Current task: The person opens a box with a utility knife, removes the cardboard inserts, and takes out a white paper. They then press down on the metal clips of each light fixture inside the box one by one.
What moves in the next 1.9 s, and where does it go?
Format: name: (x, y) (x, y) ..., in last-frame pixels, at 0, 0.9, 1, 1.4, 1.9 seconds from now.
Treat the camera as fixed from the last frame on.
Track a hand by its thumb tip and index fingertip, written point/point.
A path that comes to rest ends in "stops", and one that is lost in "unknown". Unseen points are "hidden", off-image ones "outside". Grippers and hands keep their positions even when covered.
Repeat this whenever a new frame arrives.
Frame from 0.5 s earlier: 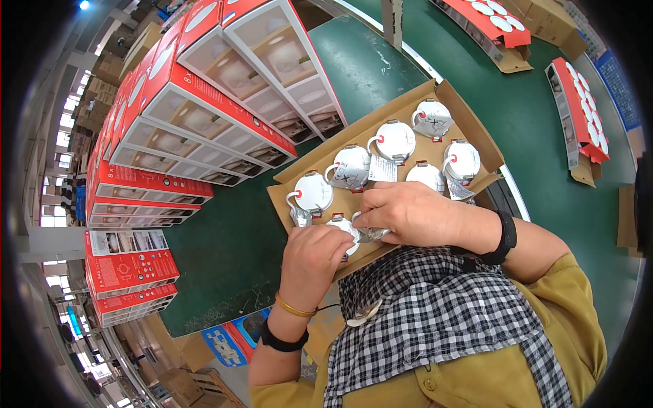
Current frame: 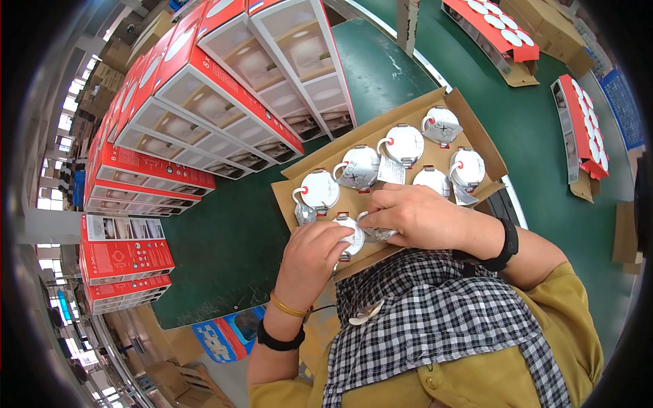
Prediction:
left hand: (346, 245)/(347, 233) (387, 217)/(384, 212) (381, 212)/(380, 204) (362, 172)/(356, 164) (358, 169)/(358, 160)
right hand: (388, 241)/(366, 226) (426, 210)/(418, 196) (428, 204)/(419, 190) (420, 181)/(392, 173) (416, 178)/(390, 170)

